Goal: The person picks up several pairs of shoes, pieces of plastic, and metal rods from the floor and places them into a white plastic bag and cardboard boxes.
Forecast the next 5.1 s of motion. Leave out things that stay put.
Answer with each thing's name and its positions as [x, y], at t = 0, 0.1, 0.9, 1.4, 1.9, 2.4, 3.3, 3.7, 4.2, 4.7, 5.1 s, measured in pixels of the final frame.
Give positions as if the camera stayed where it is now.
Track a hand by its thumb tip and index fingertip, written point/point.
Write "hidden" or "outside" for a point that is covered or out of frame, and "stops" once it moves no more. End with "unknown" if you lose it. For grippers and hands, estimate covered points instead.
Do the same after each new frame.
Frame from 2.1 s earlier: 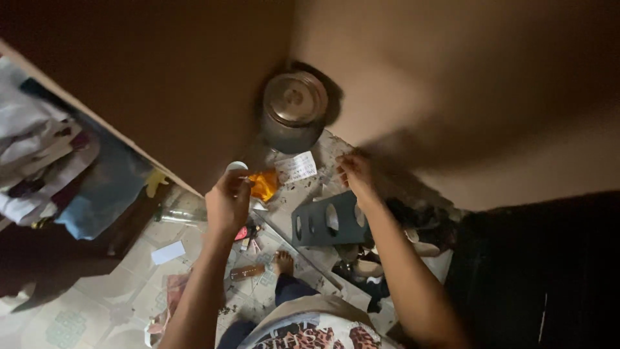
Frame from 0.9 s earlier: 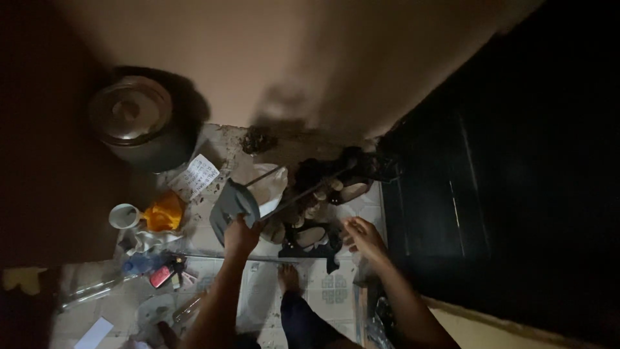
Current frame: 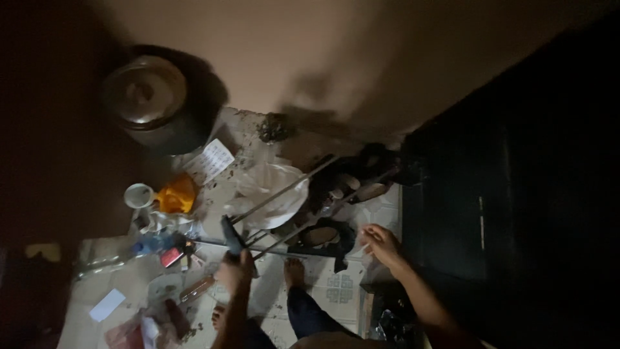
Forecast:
grey shoe rack with metal rods: [235, 238] [230, 238] [210, 230] [191, 235] [185, 328] stops
white plastic bag: [271, 194] [271, 194] [243, 195] [263, 208] [207, 326] outside outside outside outside outside outside
left hand: [245, 248]/[236, 255] [247, 252]/[238, 258] [238, 241]/[222, 244] [221, 235]/[208, 241] [192, 271]/[196, 258] outside outside outside outside outside outside
right hand: [362, 231]/[359, 230] [339, 225]/[336, 224] [261, 223]/[261, 210] [309, 199]/[305, 195] [249, 323]/[248, 317] outside outside/[294, 315] [317, 343]/[297, 309] [299, 297]/[307, 266] [211, 343]/[207, 332] [212, 294]/[218, 278]

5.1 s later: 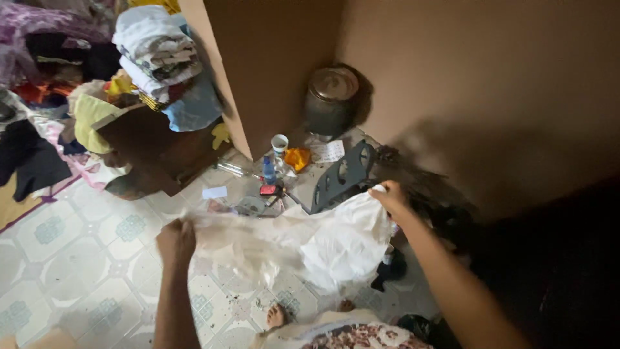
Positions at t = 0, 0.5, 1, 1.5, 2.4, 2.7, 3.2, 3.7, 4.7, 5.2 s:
white plastic bag: [295, 242] [238, 74] [265, 180] [277, 187] [311, 207] [315, 219] [322, 218] [320, 216] [314, 209] [302, 215]
olive green sandal: hidden hidden hidden hidden hidden hidden hidden hidden [390, 223] [363, 260]
olive green sandal: hidden hidden hidden hidden hidden hidden hidden hidden [399, 223] [390, 247]
left hand: [185, 219]/[184, 229] [206, 158]/[161, 150] [208, 186]/[191, 173] [217, 210]/[207, 187] [305, 224]/[295, 212] [321, 230]/[315, 221] [319, 215]/[308, 211] [318, 212]/[310, 210] [313, 205]/[306, 202] [304, 214]/[294, 211]
right hand: [369, 193]/[375, 190] [315, 153]/[311, 137] [342, 178]/[343, 141] [361, 209]/[371, 163] [386, 223]/[388, 218] [379, 210]/[376, 210] [375, 227]/[379, 218] [385, 228]/[387, 227] [384, 229]/[386, 227] [398, 248]/[394, 248]

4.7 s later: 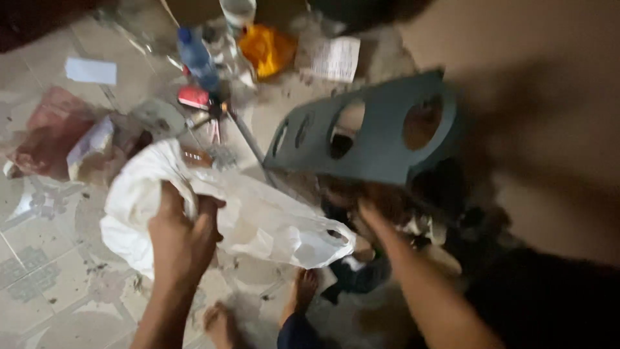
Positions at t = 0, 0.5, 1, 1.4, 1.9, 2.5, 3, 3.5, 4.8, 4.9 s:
white plastic bag: [213, 208] [156, 242] outside outside outside [139, 259] [127, 238] [82, 253] [231, 217] [233, 215]
olive green sandal: [373, 199] [309, 288] [239, 305] [235, 341] outside [202, 230] [198, 230] [159, 243] [289, 187] [288, 187]
olive green sandal: [389, 206] [367, 285] [286, 340] outside [286, 260] [286, 260] [302, 244] [277, 240] [256, 196] [256, 194]
left hand: [210, 198]/[197, 181] [159, 249]/[137, 217] outside outside outside/[109, 289] [87, 266]/[91, 234] [133, 250]/[112, 224] [136, 256]/[145, 259] [214, 227]/[189, 201] [214, 230]/[196, 209]
right hand: [361, 207]/[366, 200] [383, 300]/[372, 278] [260, 305]/[265, 302] [232, 297]/[218, 284] [310, 288]/[322, 267] [308, 258]/[313, 245] [307, 269]/[304, 237] [295, 249]/[306, 223] [342, 179]/[353, 170] [336, 179]/[351, 162]

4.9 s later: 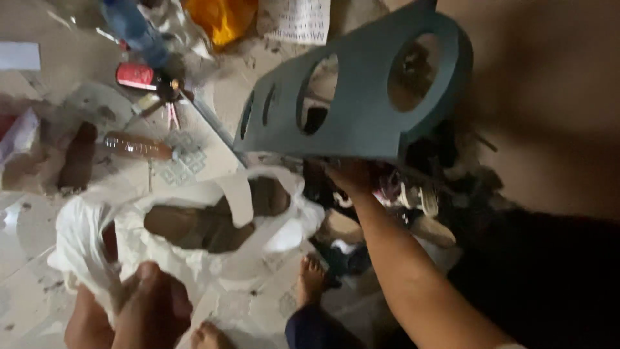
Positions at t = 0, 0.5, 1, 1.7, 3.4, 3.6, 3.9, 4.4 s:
white plastic bag: [179, 247] [181, 246] [56, 285] outside hidden hidden hidden outside
olive green sandal: [254, 199] [253, 215] [205, 248] [251, 320] hidden hidden hidden [206, 323]
olive green sandal: [199, 229] [177, 234] outside hidden hidden hidden hidden hidden
pair of black shoes: [337, 176] [354, 185] [324, 268] [198, 257] hidden hidden hidden outside
pair of black high heels with red soles: hidden hidden hidden hidden [333, 179] [338, 173] [335, 216] outside
left hand: [148, 277]/[125, 244] [149, 275]/[140, 253] [106, 317]/[131, 300] outside unknown
right hand: [321, 165]/[338, 143] [352, 182]/[354, 171] outside/[362, 273] [243, 257]/[243, 246] [318, 201]/[323, 204] [329, 191]/[333, 193] [335, 236]/[336, 224] outside

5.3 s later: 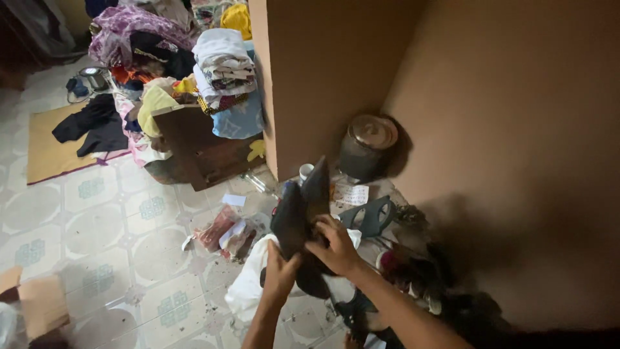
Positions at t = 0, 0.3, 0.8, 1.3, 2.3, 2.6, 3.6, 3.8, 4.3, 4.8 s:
white plastic bag: [252, 283] [245, 281] [278, 305] [263, 296] [271, 297] [277, 298] [265, 298] [264, 306] [236, 288] [275, 280]
pair of black high heels with red soles: [302, 218] [309, 220] [334, 192] [358, 174] [386, 181] [381, 183] [334, 205] [300, 228] [293, 280] [271, 268]
left hand: [300, 254]/[288, 241] [315, 253]/[291, 244] [284, 249]/[274, 245] [257, 247]/[250, 255] [248, 249]/[245, 254] [241, 249]/[241, 254] [244, 247]/[248, 243] [242, 244]/[244, 227] [257, 256]/[264, 260] [264, 227]/[272, 221]
right hand: [309, 245]/[313, 227] [314, 222]/[320, 208] [347, 186]/[341, 178] [359, 174]/[354, 167] [386, 174]/[378, 165] [390, 172]/[381, 167] [326, 219]/[315, 225] [298, 245]/[289, 254] [260, 259]/[261, 268] [333, 321]/[344, 322]

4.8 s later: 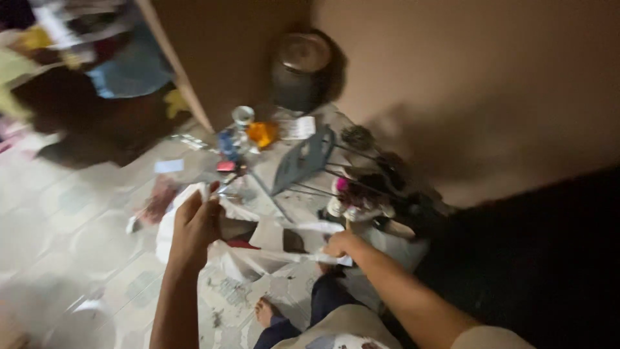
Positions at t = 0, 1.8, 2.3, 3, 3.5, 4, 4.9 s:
white plastic bag: [247, 240] hidden hidden [319, 200] [300, 229] [250, 300] [283, 232]
pair of black high heels with red soles: [238, 236] hidden hidden [319, 200] [314, 223] hidden hidden
pair of black sandals with pale insoles: hidden [376, 201] [365, 196] [415, 137] [373, 143] [272, 252] [276, 228]
right hand: [315, 251]/[325, 247] [363, 205]/[369, 204] [375, 212]/[372, 208] [442, 158]/[413, 150] [426, 202]/[391, 159] [307, 260]/[264, 247] [357, 214]/[353, 212]

